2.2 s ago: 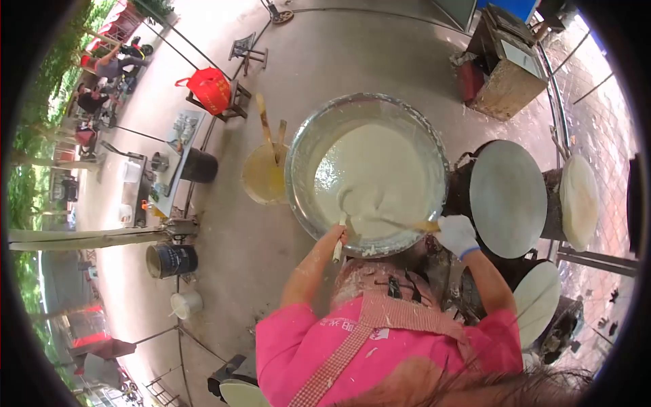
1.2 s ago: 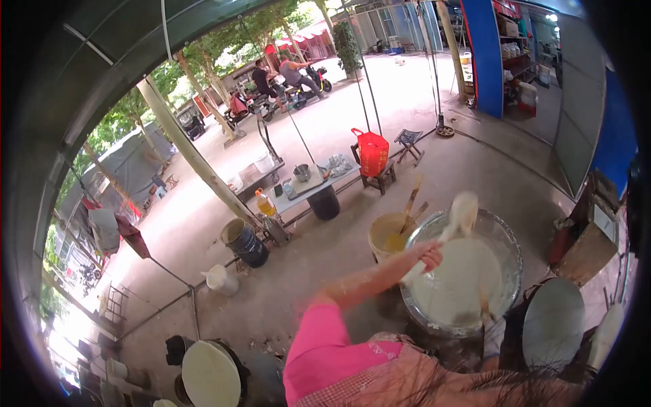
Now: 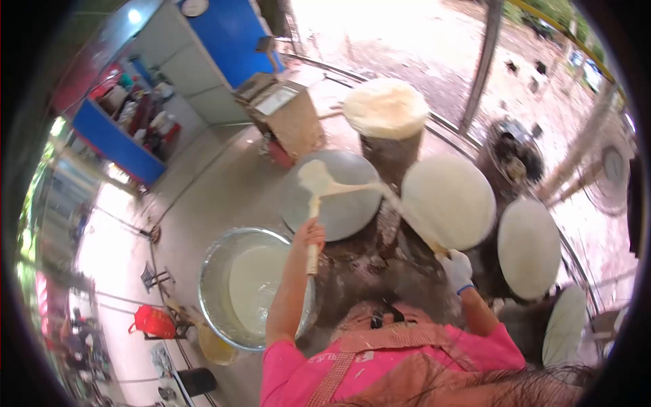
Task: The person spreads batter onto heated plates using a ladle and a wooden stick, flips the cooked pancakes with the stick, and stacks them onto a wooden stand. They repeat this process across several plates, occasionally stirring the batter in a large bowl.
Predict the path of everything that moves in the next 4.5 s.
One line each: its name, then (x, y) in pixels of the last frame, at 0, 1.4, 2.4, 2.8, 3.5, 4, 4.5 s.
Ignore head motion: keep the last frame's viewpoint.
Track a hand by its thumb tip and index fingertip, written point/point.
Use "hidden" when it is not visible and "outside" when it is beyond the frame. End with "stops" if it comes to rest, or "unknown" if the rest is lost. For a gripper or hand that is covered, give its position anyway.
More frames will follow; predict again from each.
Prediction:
metal ladle with wooden handle: (314, 209) (282, 250) (285, 248) (274, 280) (276, 308) (276, 315) (267, 325)
long flat wooden stick: (415, 224) (338, 184) (326, 195) (329, 201) (307, 183) (320, 207) (351, 242)
left hand: (314, 220)/(313, 225) (284, 274)/(275, 255) (295, 281)/(279, 267) (292, 299)/(274, 293) (297, 320)/(279, 316) (299, 328)/(282, 325) (278, 341)/(264, 331)
right hand: (438, 255)/(445, 257) (362, 207)/(363, 204) (366, 200)/(363, 200) (369, 197)/(366, 200) (347, 171)/(348, 171) (355, 184)/(358, 184) (370, 269)/(372, 262)

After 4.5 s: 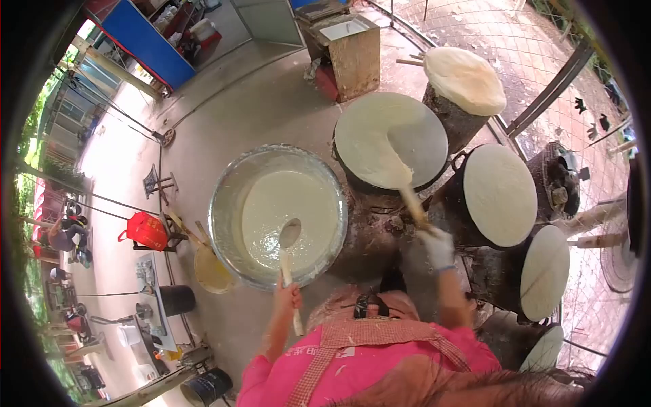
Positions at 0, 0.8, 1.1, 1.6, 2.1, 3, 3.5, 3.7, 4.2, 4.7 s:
metal ladle with wooden handle: (287, 265) (293, 263) (306, 257) (328, 246) (298, 255) (315, 233) (364, 164) (366, 182) (328, 222) (258, 253)
long flat wooden stick: (409, 198) (428, 172) (435, 162) (419, 172) (437, 137) (414, 143) (427, 170) (410, 188) (389, 167) (345, 139)
left hand: (296, 286)/(281, 270) (293, 295)/(293, 304) (303, 290)/(299, 301) (318, 273)/(313, 282) (296, 299)/(293, 305) (310, 248)/(305, 258) (375, 174)/(370, 178) (370, 194)/(368, 199) (325, 246)/(323, 265) (258, 272)/(262, 266)
right hand: (421, 234)/(423, 227) (429, 203)/(431, 202) (447, 199)/(447, 203) (430, 205)/(433, 200) (440, 157)/(438, 159) (438, 177)/(440, 176) (448, 209)/(452, 209) (427, 230)/(430, 226) (412, 225)/(417, 221) (335, 177)/(335, 178)

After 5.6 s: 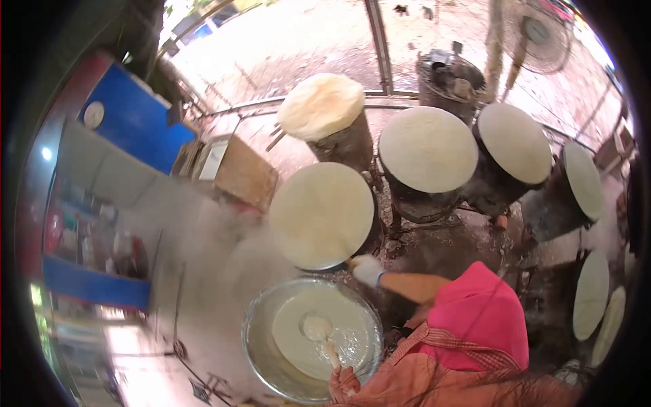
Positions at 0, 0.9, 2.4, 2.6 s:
metal ladle with wooden handle: (327, 346) (519, 279) (574, 306) (576, 301)
long flat wooden stick: (328, 265) (579, 287) hidden hidden
left hand: (334, 357)/(335, 368) (504, 290)/(496, 296) (567, 309)/(565, 309) (569, 307)/(567, 308)
right hand: (352, 267)/(351, 266) (560, 325)/(563, 326) unknown

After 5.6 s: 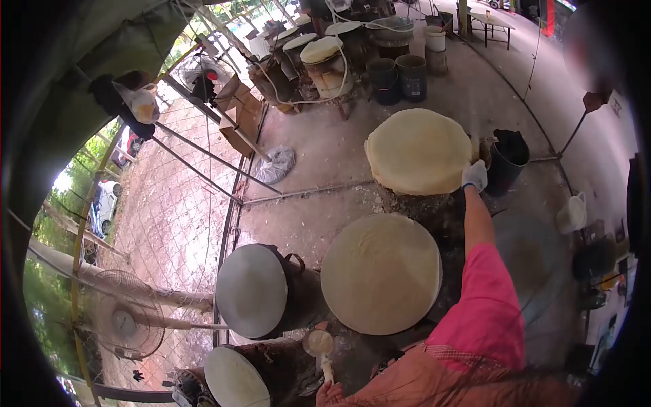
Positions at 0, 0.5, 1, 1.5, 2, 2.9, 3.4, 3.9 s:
metal ladle with wooden handle: hidden outside outside outside hidden outside (517, 321) (514, 263)
long flat wooden stick: (475, 150) (296, 332) outside outside hidden outside (572, 297) (563, 263)
right hand: (466, 159)/(475, 163) (349, 323)/(351, 316) outside outside unknown

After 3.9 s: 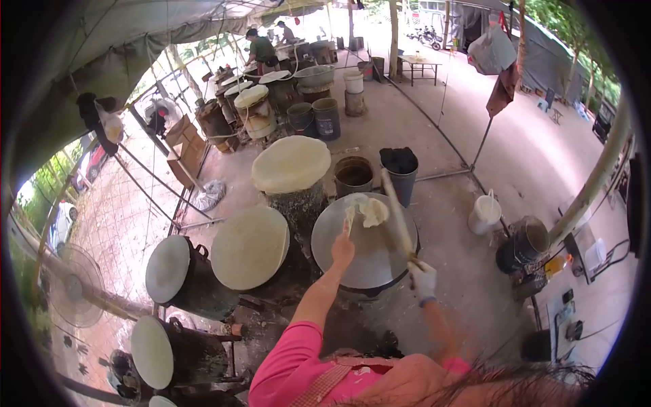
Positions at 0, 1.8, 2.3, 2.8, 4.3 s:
metal ladle with wooden handle: (348, 224) (307, 290) (301, 302) (297, 351) (275, 369)
long flat wooden stick: (399, 216) (361, 234) (366, 242) (361, 235) (389, 283)
left hand: (349, 240)/(344, 220) (312, 316)/(299, 299) (316, 327)/(301, 311) (313, 361)/(301, 353) (277, 395)/(275, 396)
right hand: (413, 265)/(410, 265) (402, 248)/(399, 249) (402, 242)/(399, 242) (399, 234)/(395, 234) (398, 323)/(402, 322)

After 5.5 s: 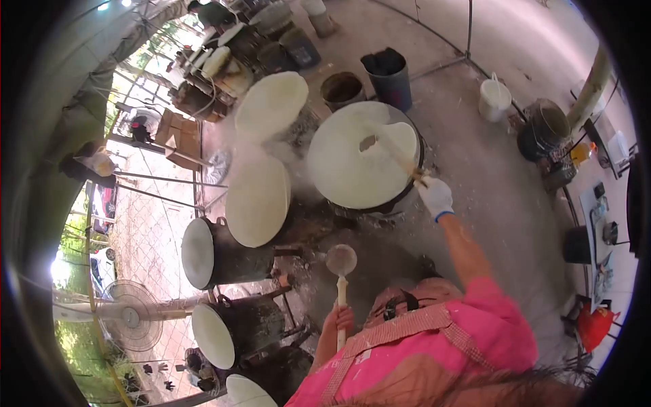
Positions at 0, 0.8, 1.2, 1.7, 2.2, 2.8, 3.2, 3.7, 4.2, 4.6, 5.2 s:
metal ladle with wooden handle: (342, 287) (331, 291) (325, 283) (325, 215) (326, 241) (283, 297) (270, 326) (271, 329) (274, 333) (276, 333) (266, 327)
long flat wooden stick: (399, 158) (410, 127) (408, 114) (409, 164) (383, 204) (297, 203) (260, 182) (245, 243) (295, 251) (277, 251) (186, 198)
thin round pancake: (257, 199) (257, 199) (257, 199) (257, 199) (257, 199) (257, 199) (257, 199) (257, 199) (260, 202) (254, 201) (234, 188)
left hand: (343, 310)/(337, 320) (336, 309)/(332, 319) (326, 300)/(323, 311) (330, 225)/(326, 236) (339, 253)/(338, 249) (287, 304)/(289, 316) (275, 333)/(276, 343) (277, 337)/(279, 345) (281, 340)/(285, 346) (283, 340)/(288, 346) (271, 334)/(275, 341)
right hand: (423, 190)/(426, 188) (423, 172)/(422, 174) (427, 155)/(427, 155) (438, 179)/(440, 177) (421, 230)/(420, 223) (341, 231)/(342, 221) (290, 214)/(296, 212) (276, 216)/(273, 213) (284, 205)/(283, 204) (266, 200)/(264, 200) (212, 168)/(210, 165)

